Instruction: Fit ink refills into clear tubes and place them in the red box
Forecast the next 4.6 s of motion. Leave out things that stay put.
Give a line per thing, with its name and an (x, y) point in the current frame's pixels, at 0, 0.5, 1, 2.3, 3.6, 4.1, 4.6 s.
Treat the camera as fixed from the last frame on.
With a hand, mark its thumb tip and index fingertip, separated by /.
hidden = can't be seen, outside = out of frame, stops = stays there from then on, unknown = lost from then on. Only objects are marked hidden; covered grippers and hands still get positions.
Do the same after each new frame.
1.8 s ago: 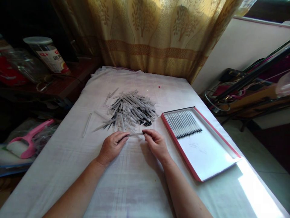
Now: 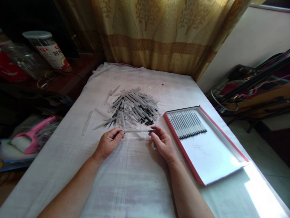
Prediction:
clear pen tube: (137, 131) (137, 132) (136, 133) (137, 134) (145, 133) (142, 134) (141, 137)
left hand: (123, 133)/(123, 133) (124, 134)/(124, 133) (125, 135)/(124, 134) (125, 134)/(125, 135) (125, 129)/(122, 124) (127, 131)/(125, 128) (132, 136)/(129, 133)
right hand: (152, 133)/(150, 130) (150, 133)/(150, 132) (150, 133)/(149, 135) (151, 133)/(150, 138) (152, 135)/(149, 133) (151, 135)/(148, 133) (148, 138)/(144, 136)

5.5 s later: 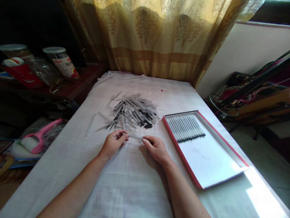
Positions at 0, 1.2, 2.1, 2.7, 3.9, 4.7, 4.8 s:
clear pen tube: (137, 137) (198, 121) (196, 122) stops
clear pen tube: (136, 137) (136, 137) (133, 135) (132, 135) (128, 131) stops
thin ink refill: hidden hidden hidden hidden (151, 118) (153, 127) (150, 128)
left hand: (129, 134)/(127, 134) (128, 134)/(127, 132) (125, 133)/(127, 133) (128, 138)/(130, 135) (123, 134)/(126, 131) (120, 132)/(124, 128) (121, 132)/(124, 129)
right hand: (142, 139)/(139, 140) (200, 123)/(200, 123) (143, 139)/(143, 141) (147, 131)/(146, 131) (154, 121)/(153, 122) (167, 125)/(165, 127) (166, 125)/(164, 127)

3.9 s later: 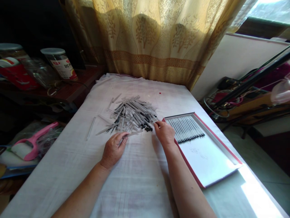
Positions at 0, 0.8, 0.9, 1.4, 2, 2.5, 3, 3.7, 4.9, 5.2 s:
clear pen tube: (132, 134) (130, 132) (130, 133) (137, 136) (135, 135) (137, 135) (140, 138) (140, 141) stops
thin ink refill: (152, 121) (155, 130) (153, 131) (143, 134) hidden hidden hidden hidden hidden hidden
black pen end cap: hidden hidden hidden hidden (151, 130) (153, 128) (150, 136) (150, 141) stops
left hand: (126, 138)/(129, 134) (123, 136)/(126, 132) (124, 136)/(127, 132) (132, 142)/(132, 138) (129, 140)/(131, 137) (130, 140)/(131, 138) (132, 142)/(133, 140) (133, 144)/(135, 141) (133, 144)/(134, 138) (132, 143)/(131, 144)
right hand: (155, 124)/(154, 125) (170, 128)/(168, 130) (168, 128)/(167, 130) (146, 136)/(144, 130) (157, 132)/(152, 129) (154, 128)/(153, 128) (151, 137)/(149, 135) (150, 139)/(149, 144) (151, 140)/(149, 141) (152, 139)/(150, 139)

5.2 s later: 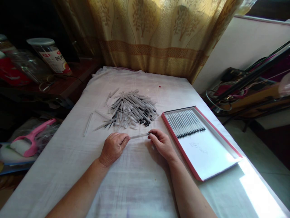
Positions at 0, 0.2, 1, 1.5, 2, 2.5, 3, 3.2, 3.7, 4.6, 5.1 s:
clear pen tube: (137, 136) (137, 136) (137, 136) (140, 136) (142, 135) (141, 134) (139, 135) (138, 136) (137, 137) (184, 113) (199, 116)
left hand: (130, 138)/(129, 139) (131, 139)/(130, 133) (131, 139)/(129, 137) (116, 125)/(118, 122) (115, 127)/(117, 125) (122, 127)/(119, 126) (128, 132)/(124, 130) (129, 133)/(126, 132) (131, 136)/(127, 135) (129, 133)/(127, 129) (129, 133)/(127, 131)
right hand: (150, 135)/(148, 134) (150, 134)/(148, 134) (148, 136)/(148, 131) (149, 136)/(147, 134) (148, 136)/(146, 134) (149, 136)/(146, 134) (146, 137)/(142, 135) (145, 139)/(142, 136) (145, 140)/(141, 140) (189, 119)/(187, 116) (204, 119)/(203, 118)

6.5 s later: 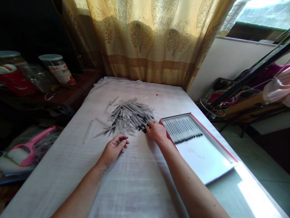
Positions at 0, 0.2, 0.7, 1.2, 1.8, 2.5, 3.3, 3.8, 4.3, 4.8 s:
clear pen tube: hidden hidden (134, 137) (119, 138) (119, 139) (129, 142) stops
thin ink refill: hidden hidden hidden hidden hidden (153, 130) (146, 135) (141, 137) hidden hidden
left hand: (128, 140)/(127, 138) (128, 141)/(127, 138) (128, 140)/(128, 137) (120, 135)/(121, 137) (122, 136)/(123, 136) (130, 145)/(130, 142) (130, 147)/(132, 144) (130, 147)/(132, 143) (129, 145)/(131, 143) (128, 145)/(130, 143)
right hand: (147, 126)/(147, 127) (148, 126)/(147, 127) (144, 143)/(141, 142) (152, 126)/(151, 126) (156, 123)/(155, 124) (168, 121)/(168, 123) (162, 125)/(161, 126) (147, 132)/(145, 133) (143, 136)/(139, 133) (149, 129)/(148, 128)

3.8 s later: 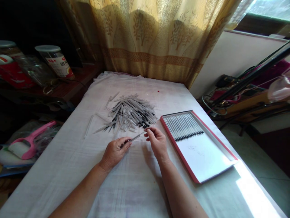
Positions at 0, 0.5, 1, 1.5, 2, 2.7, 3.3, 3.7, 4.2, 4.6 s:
clear pen tube: (131, 140) (130, 139) (129, 139) (132, 141) (134, 142) (135, 143) (134, 142) (135, 139) (137, 139) (139, 138)
black pen end cap: hidden hidden (148, 126) (146, 134) (142, 138) (143, 140) (146, 138) (148, 136) stops
right hand: (148, 129)/(146, 130) (144, 132)/(140, 129) (150, 126)/(148, 125) (146, 137)/(144, 136) (144, 140)/(140, 138) (145, 140)/(142, 140) (147, 139)/(144, 138) (149, 136)/(147, 136) (151, 135)/(149, 135) (151, 135)/(149, 133)

